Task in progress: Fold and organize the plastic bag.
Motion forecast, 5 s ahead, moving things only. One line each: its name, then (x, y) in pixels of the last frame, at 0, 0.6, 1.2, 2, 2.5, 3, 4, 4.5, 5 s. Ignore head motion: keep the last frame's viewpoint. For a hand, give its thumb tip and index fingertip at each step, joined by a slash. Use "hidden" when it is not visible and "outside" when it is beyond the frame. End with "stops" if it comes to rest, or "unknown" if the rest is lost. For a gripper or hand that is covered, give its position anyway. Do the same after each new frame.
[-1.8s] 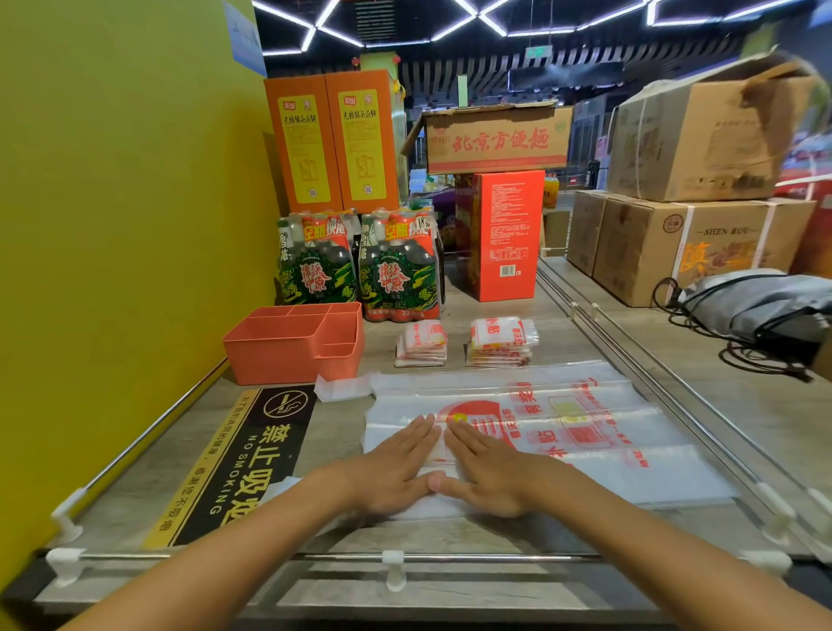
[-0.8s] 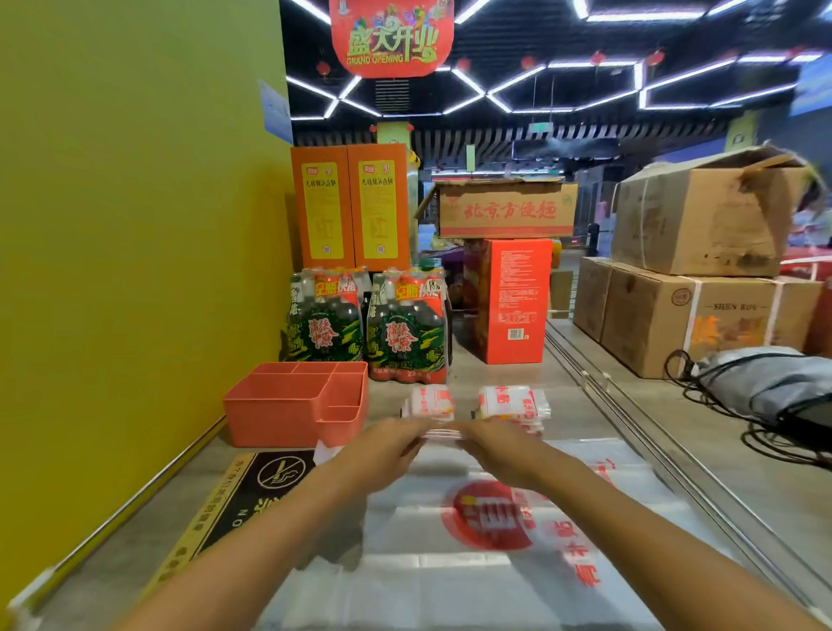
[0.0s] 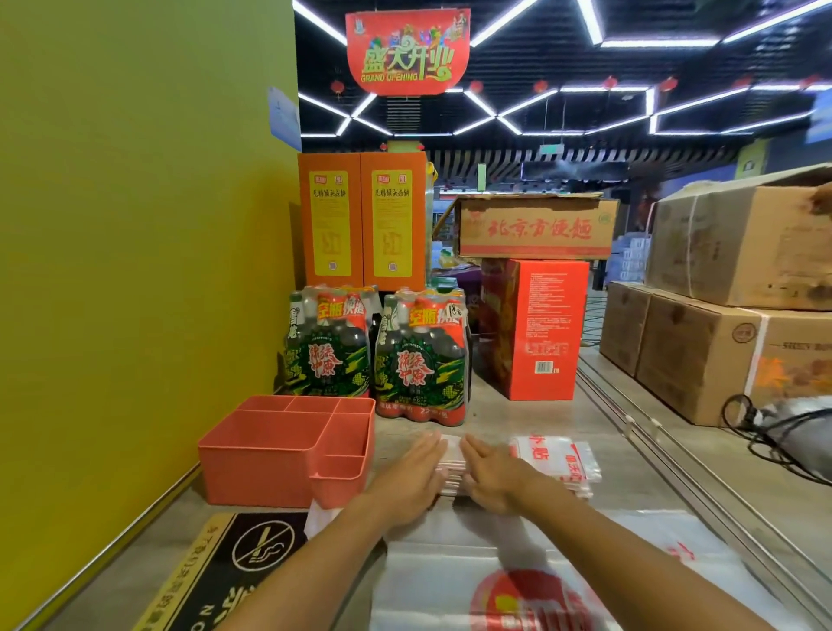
small folded white plastic bag: (452, 451) (448, 459) (450, 448) (462, 469) stops
white plastic bag with red print: (520, 585) (520, 585) (520, 585) (520, 585) (574, 621) outside (546, 579) (551, 514) (525, 617)
left hand: (442, 466)/(442, 433) (441, 480)/(442, 447) (440, 477)/(439, 425) outside outside outside outside/(444, 564) (283, 438)/(435, 366) (362, 593)/(439, 551)
right hand: (462, 473)/(464, 433) (455, 482)/(461, 442) (460, 475)/(463, 416) outside outside outside outside/(694, 591) outside (687, 611)/(629, 559)

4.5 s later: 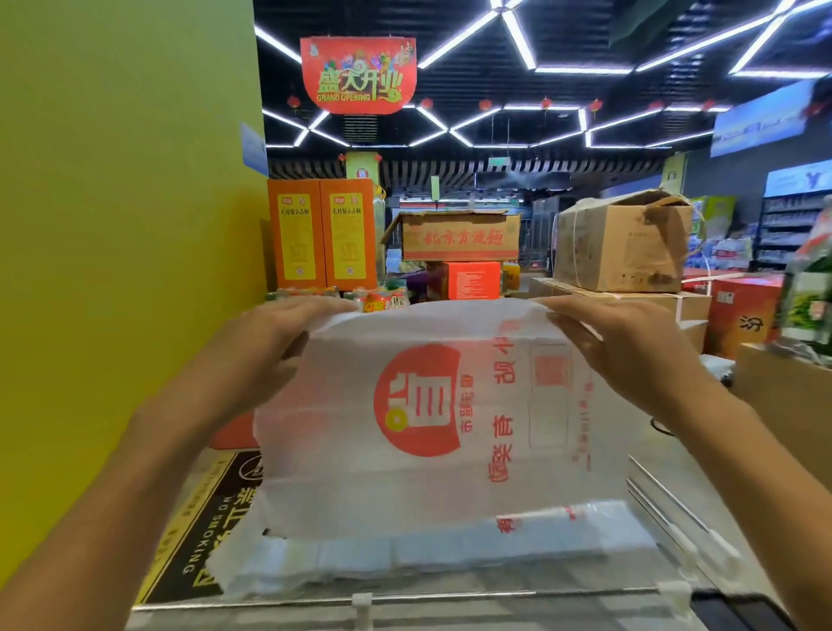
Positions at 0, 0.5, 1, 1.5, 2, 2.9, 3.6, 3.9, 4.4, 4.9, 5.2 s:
white plastic bag with red print: (449, 416) (447, 505) (440, 531) (443, 543) (457, 550) (443, 523) (424, 495) (415, 501) (408, 505) (410, 511) (399, 509)
left hand: (291, 338)/(354, 302) (331, 461)/(377, 435) (299, 517)/(351, 477) (405, 528)/(406, 497) (411, 537)/(422, 501) (414, 565)/(430, 520) (346, 494)/(363, 480) (320, 487)/(331, 472) (387, 524)/(406, 488) (359, 515)/(381, 503) (292, 517)/(323, 502)
right hand: (553, 328)/(539, 303) (511, 448)/(483, 426) (513, 507)/(493, 485) (444, 529)/(441, 495) (515, 525)/(499, 497) (469, 557)/(450, 527) (486, 479)/(473, 467) (480, 475)/(472, 461) (420, 525)/(404, 496) (419, 532)/(405, 507) (422, 533)/(406, 508)

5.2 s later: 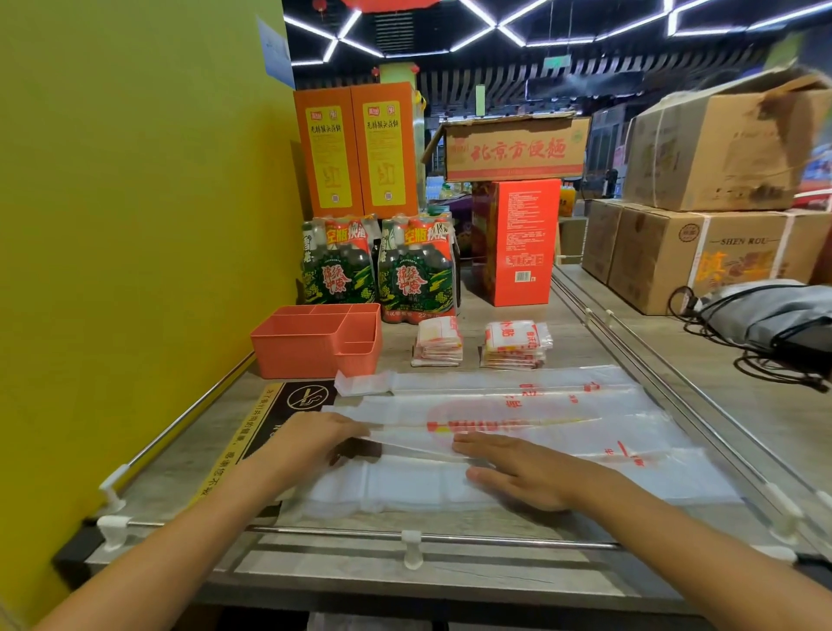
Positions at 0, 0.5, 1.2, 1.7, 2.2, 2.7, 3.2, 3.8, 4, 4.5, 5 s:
white plastic bag with red print: (445, 442) (443, 444) (441, 446) (444, 444) (443, 444) (454, 439) (461, 423) (453, 430) (455, 423) (465, 429) (492, 431)
left hand: (338, 448)/(368, 434) (369, 458)/(377, 422) (342, 440)/(352, 425) (311, 432)/(339, 416) (407, 463)/(420, 420) (375, 446)/(404, 442) (346, 415)/(361, 399) (409, 429)/(421, 396) (450, 446)/(444, 401) (444, 458)/(436, 420) (445, 459)/(438, 421)
right hand: (472, 472)/(454, 445) (470, 475)/(453, 444) (471, 475)/(453, 445) (470, 476)/(454, 444) (475, 456)/(457, 440) (513, 450)/(488, 430) (568, 404)/(551, 396) (488, 429)/(469, 397) (443, 445)/(438, 409) (468, 455)/(476, 419) (567, 449)/(574, 414)

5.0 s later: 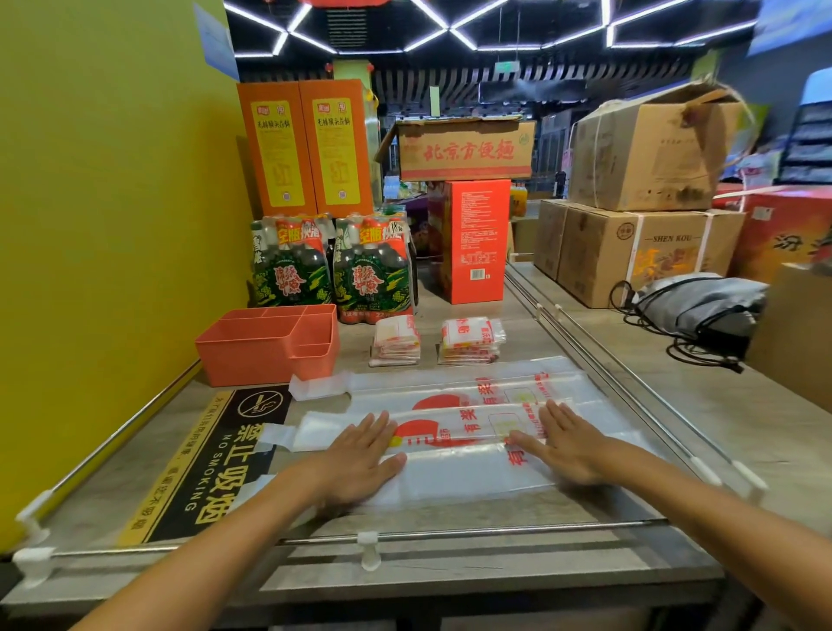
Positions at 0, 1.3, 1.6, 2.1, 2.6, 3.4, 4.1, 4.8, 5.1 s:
white plastic bag with red print: (449, 427) (431, 422) (428, 421) (422, 425) (418, 424) (437, 417) (440, 422) (449, 421) (453, 420)
left hand: (403, 457)/(395, 419) (319, 411)/(326, 391) (312, 397)/(319, 382) (301, 421)/(300, 402) (299, 394)/(291, 376) (317, 433)/(330, 420) (293, 428)/(301, 407) (320, 407)/(324, 408) (328, 413)/(329, 409)
right hand: (518, 439)/(526, 405) (420, 453)/(409, 428) (421, 453)/(409, 425) (421, 455)/(410, 423) (420, 454)/(410, 421) (395, 459)/(381, 419) (339, 464)/(329, 427) (349, 457)/(340, 418) (348, 455)/(342, 425)

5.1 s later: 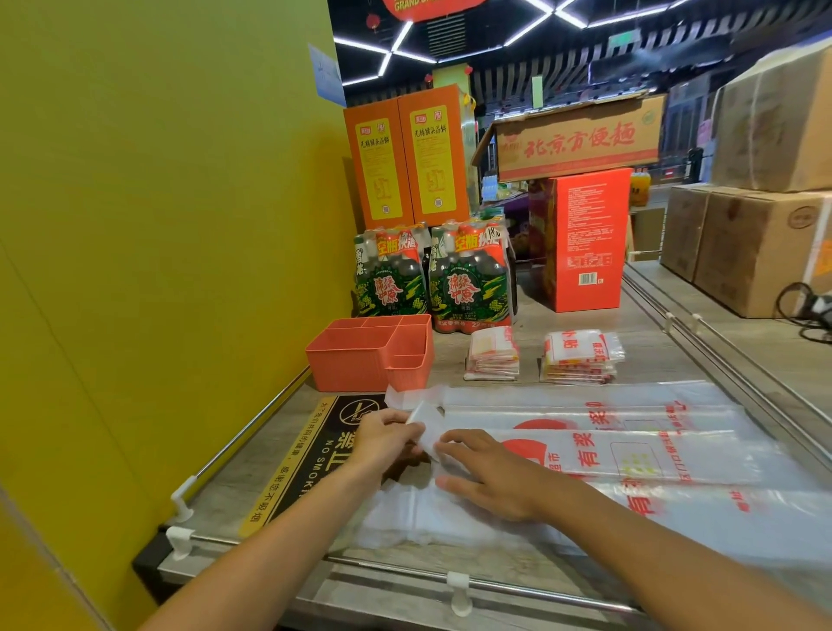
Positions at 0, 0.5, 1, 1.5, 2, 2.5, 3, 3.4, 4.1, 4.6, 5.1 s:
white plastic bag with red print: (559, 451) (571, 450) (594, 452) (599, 448) (595, 448) (586, 449) (597, 444) (582, 441) (597, 443) (595, 441) (533, 434)
left hand: (422, 429)/(422, 425) (434, 430)/(440, 432) (464, 438)/(479, 415) (496, 470)/(494, 432) (469, 448)/(456, 412) (483, 429)/(487, 425) (483, 422)/(496, 391) (498, 428)/(497, 401) (516, 463)/(511, 419) (512, 418)/(499, 391) (457, 407)/(450, 390)
right hand: (440, 478)/(435, 444) (446, 471)/(441, 435) (520, 477)/(511, 438) (514, 480)/(507, 431) (505, 485)/(493, 440) (506, 484)/(494, 432) (509, 462)/(502, 417) (528, 464)/(515, 433) (535, 467)/(524, 433) (543, 470)/(525, 432) (537, 464)/(527, 443)

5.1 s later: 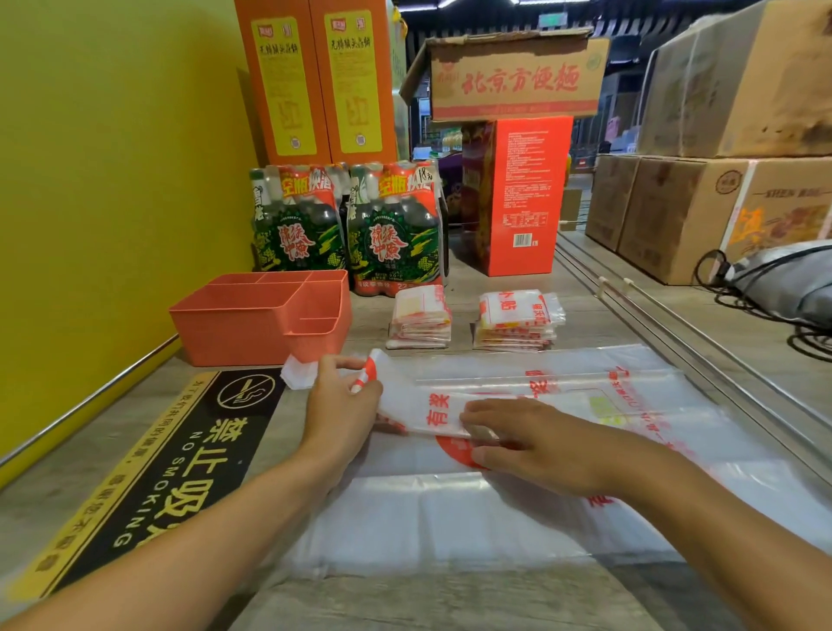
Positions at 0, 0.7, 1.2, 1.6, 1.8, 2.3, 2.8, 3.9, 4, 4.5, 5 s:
white plastic bag with red print: (468, 411) (452, 419) (456, 412) (456, 416) (456, 418) (441, 413) (426, 387) (463, 409) (463, 407) (456, 401) (437, 414)
left hand: (373, 380)/(365, 358) (417, 400)/(434, 357) (453, 424)/(449, 382) (451, 450)/(455, 393) (453, 452)/(457, 396) (431, 428)/(406, 371) (418, 408)/(429, 390) (443, 431)/(446, 385) (443, 431)/(445, 383) (441, 428)/(443, 384) (440, 436)/(439, 376)
right hand: (474, 449)/(460, 423) (468, 458)/(455, 411) (464, 460)/(460, 404) (464, 461)/(459, 404) (463, 461)/(459, 404) (455, 460)/(446, 405) (449, 458)/(437, 397) (464, 439)/(469, 391) (467, 447)/(465, 403) (459, 448)/(482, 357) (428, 458)/(432, 383)

